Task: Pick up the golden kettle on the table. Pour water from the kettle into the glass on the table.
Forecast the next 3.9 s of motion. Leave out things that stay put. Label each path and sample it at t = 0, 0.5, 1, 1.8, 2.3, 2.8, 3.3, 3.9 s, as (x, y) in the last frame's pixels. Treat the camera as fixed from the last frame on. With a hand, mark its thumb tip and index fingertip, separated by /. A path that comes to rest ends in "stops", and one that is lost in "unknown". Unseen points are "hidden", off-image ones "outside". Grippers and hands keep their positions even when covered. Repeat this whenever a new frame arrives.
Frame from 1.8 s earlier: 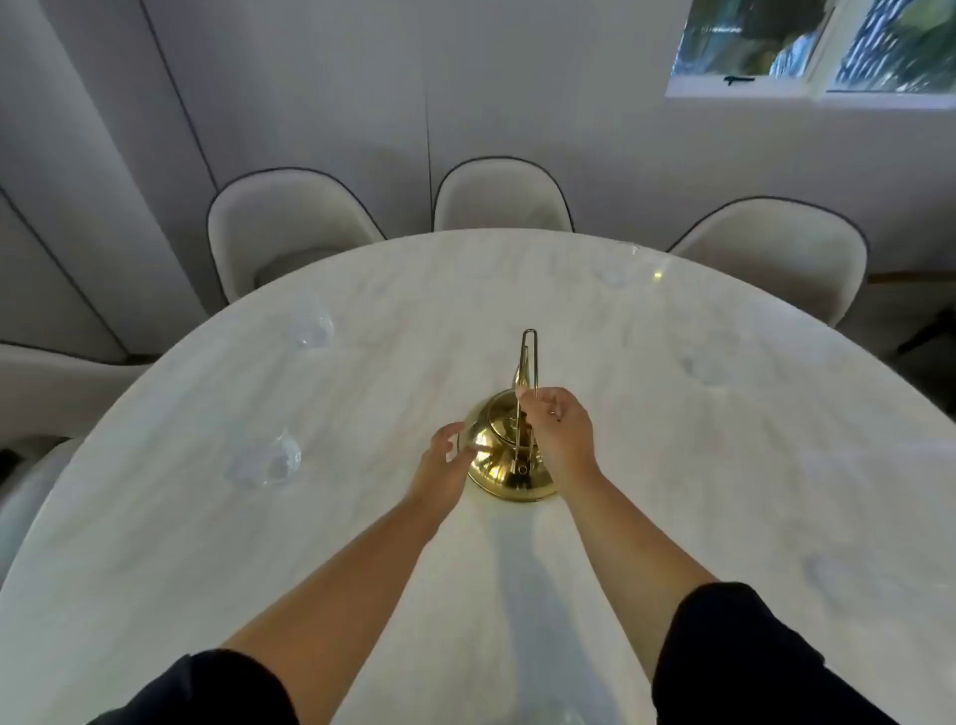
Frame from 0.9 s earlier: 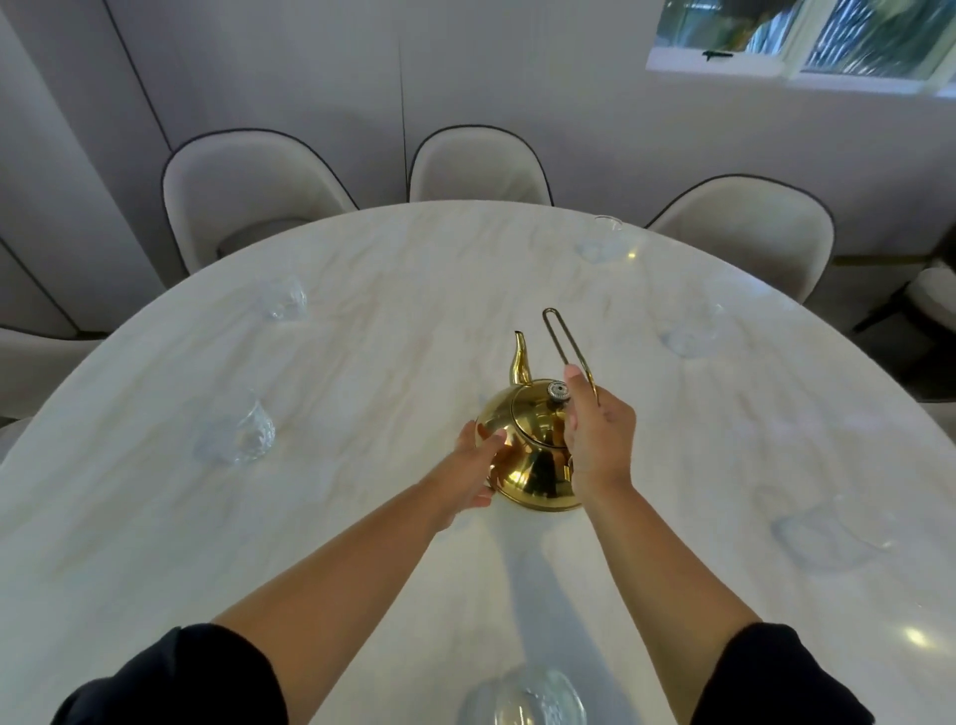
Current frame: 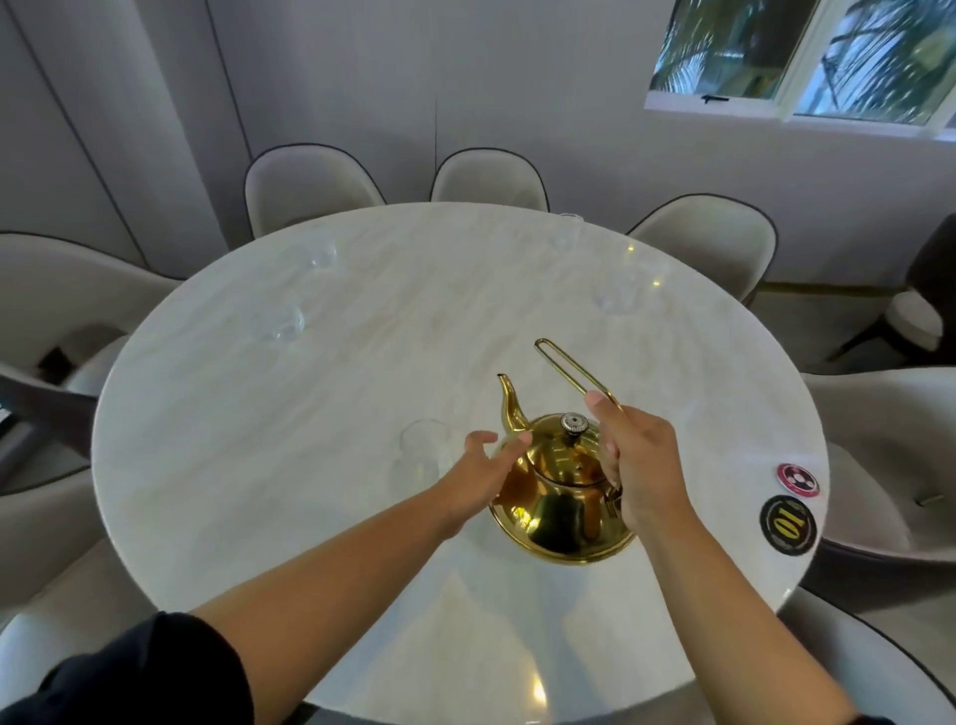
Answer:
golden kettle: (563, 490) (533, 520) (506, 519) (500, 517) (496, 522) (499, 520) stops
left hand: (527, 431)/(500, 433) (505, 484)/(485, 442) (480, 522)/(483, 464) (470, 507)/(476, 467) (460, 504)/(474, 469) (459, 502)/(473, 464) (459, 494)/(472, 461) (457, 493)/(474, 461)
right hand: (589, 392)/(622, 453) (537, 424)/(576, 479) (489, 413)/(523, 456) (459, 397)/(493, 434) (453, 397)/(484, 434) (449, 393)/(478, 431) (443, 385)/(467, 421) (445, 386)/(471, 422)

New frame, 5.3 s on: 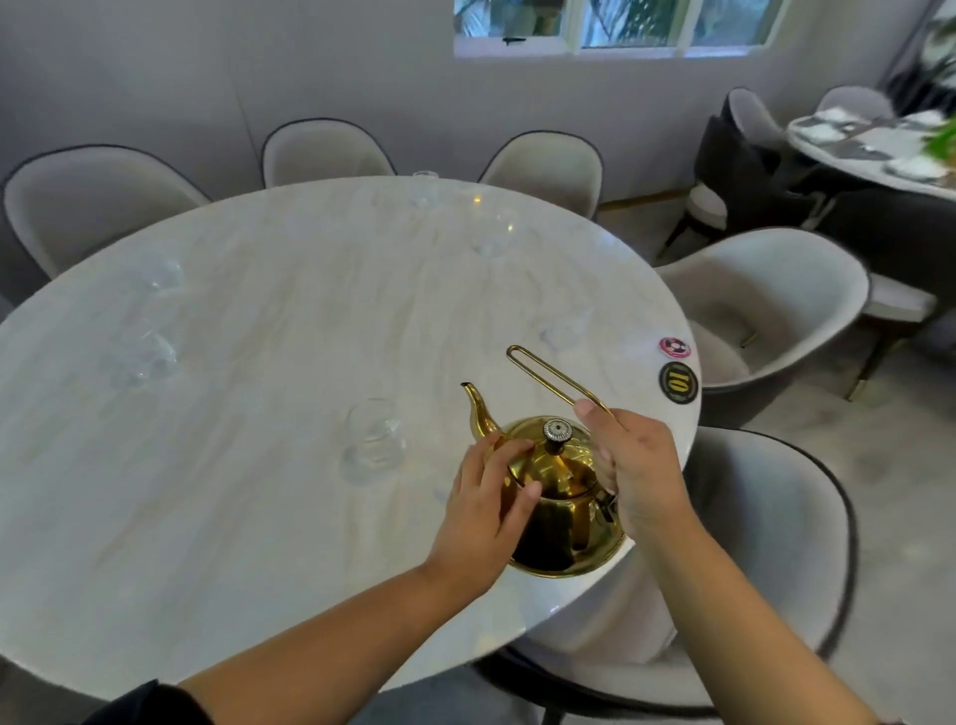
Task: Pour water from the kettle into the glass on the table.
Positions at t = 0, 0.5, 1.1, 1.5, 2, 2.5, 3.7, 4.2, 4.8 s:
golden kettle: (556, 496) (866, 520) outside (946, 348) (836, 290) (768, 249) (687, 252) stops
left hand: (540, 482)/(534, 439) (816, 489)/(802, 439) outside (908, 348)/(896, 315) (810, 298)/(796, 273) (750, 261)/(727, 243) (682, 275)/(641, 259) stops
right hand: (578, 402)/(615, 457) (899, 403)/outside outside outside (838, 234)/(876, 256) (747, 203)/(785, 208) (643, 210)/(673, 214) (642, 210)/(664, 218) (642, 209)/(662, 219)

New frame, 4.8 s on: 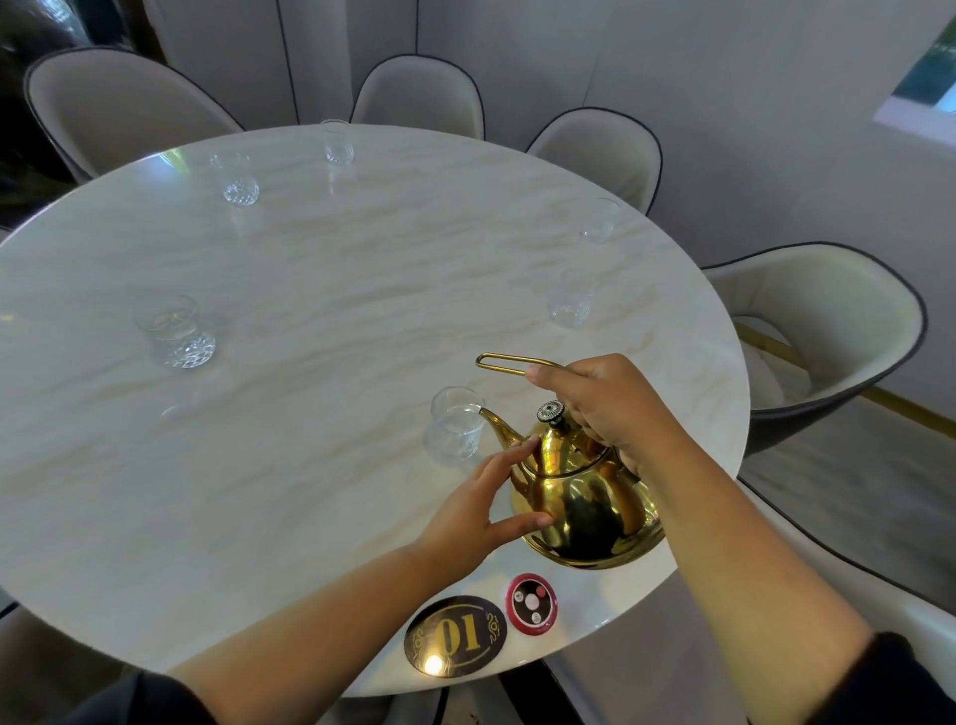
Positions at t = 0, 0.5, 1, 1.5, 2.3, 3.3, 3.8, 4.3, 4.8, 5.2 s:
golden kettle: (580, 490) (582, 490) (580, 490) (576, 492) (582, 523) outside outside outside outside outside
left hand: (554, 512)/(540, 435) (557, 514)/(540, 437) (557, 515)/(540, 436) (551, 515)/(537, 437) (553, 542)/(561, 466) outside outside outside outside outside
right hand: (527, 358)/(561, 402) (525, 359)/(562, 401) (523, 356)/(559, 398) (524, 359)/(564, 405) (616, 435)/(643, 507) outside outside outside outside outside

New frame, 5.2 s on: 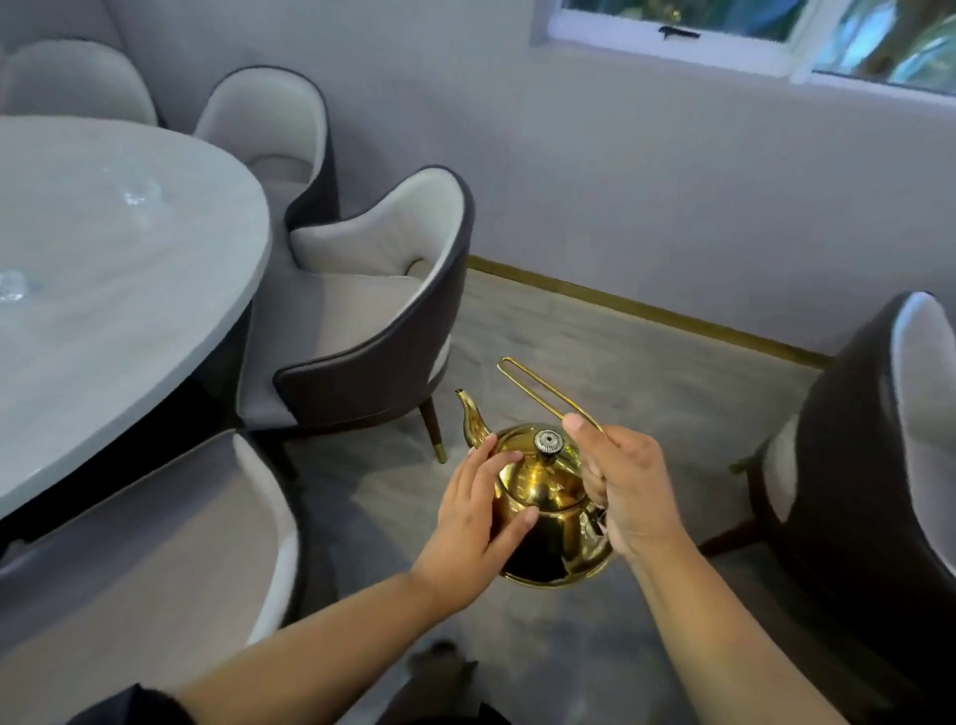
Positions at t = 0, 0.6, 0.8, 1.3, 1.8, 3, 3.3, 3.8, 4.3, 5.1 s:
golden kettle: (544, 504) (414, 284) (367, 244) (265, 184) (146, 164) (47, 167) stops
left hand: (542, 508)/(530, 455) (415, 299)/(398, 266) (369, 259)/(350, 231) (271, 202)/(240, 183) (152, 182)/(121, 166) (51, 189)/(19, 182) (48, 186)/(18, 183) (45, 179)/(21, 186) (43, 174)/(15, 182) (40, 174)/(11, 181)
right hand: (562, 416)/(605, 483) (414, 223)/(440, 243) (358, 183)/(391, 201) (232, 129)/(271, 140) (105, 114)/(146, 121) outside outside outside outside outside

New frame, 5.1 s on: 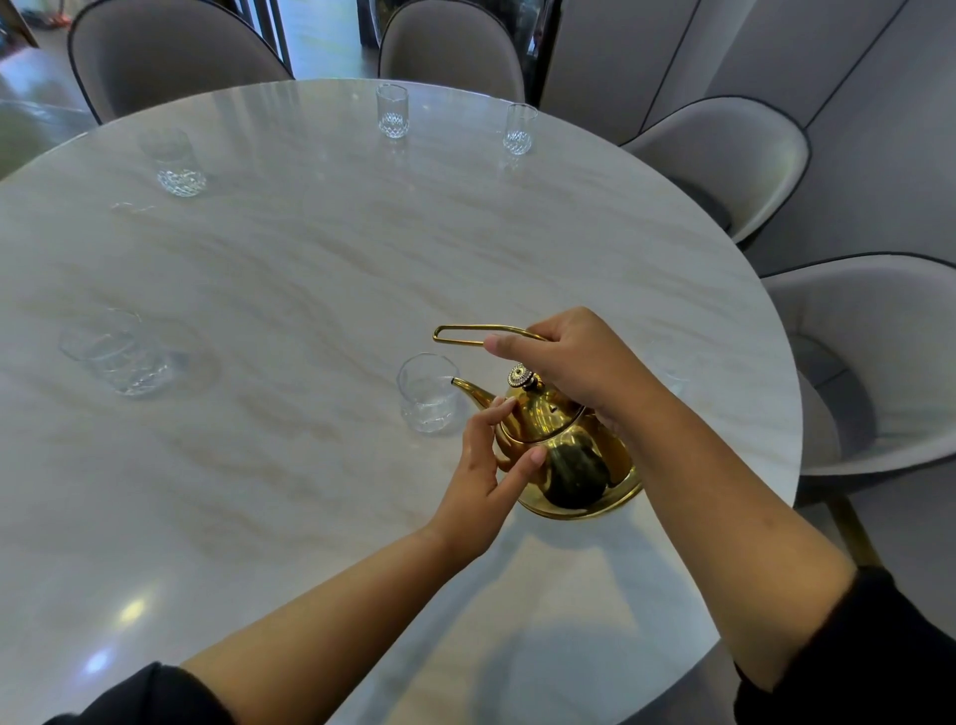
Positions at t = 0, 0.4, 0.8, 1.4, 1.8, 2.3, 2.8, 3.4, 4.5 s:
golden kettle: (562, 447) (561, 446) (561, 449) (555, 464) (626, 499) (775, 544) (811, 499) (809, 465) (808, 453)
left hand: (550, 451)/(524, 401) (552, 451)/(525, 401) (550, 452)/(521, 402) (543, 467)/(528, 413) (615, 500)/(613, 439) (751, 537)/(750, 476) (772, 501)/(787, 443) (776, 468)/(777, 409) (773, 454)/(776, 400)
right hand: (485, 329)/(519, 369) (484, 329)/(507, 360) (482, 330)/(508, 364) (545, 360)/(593, 408) (665, 409)/(708, 481) (832, 449)/(878, 529) (850, 382)/(880, 442) (818, 332)/(825, 382) (787, 317)/(785, 356)

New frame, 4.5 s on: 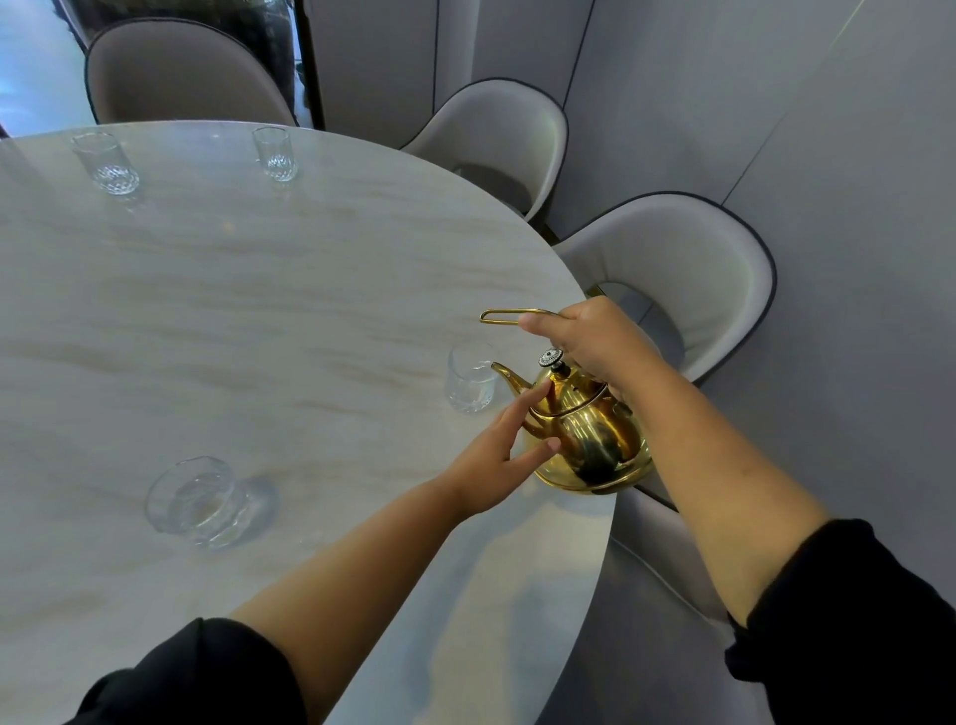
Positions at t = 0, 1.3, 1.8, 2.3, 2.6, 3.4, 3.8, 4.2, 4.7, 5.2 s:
golden kettle: (584, 426) (586, 419) (588, 418) (588, 418) (588, 428) (685, 596) outside outside outside outside
left hand: (559, 437)/(552, 380) (560, 433)/(554, 375) (563, 430)/(555, 374) (563, 431)/(555, 376) (564, 437)/(558, 381) (657, 568)/(654, 512) outside outside outside outside
right hand: (521, 307)/(542, 340) (513, 312)/(549, 342) (513, 313)/(550, 341) (513, 312)/(552, 343) (531, 313)/(573, 352) (730, 492)/(772, 590) outside outside unknown

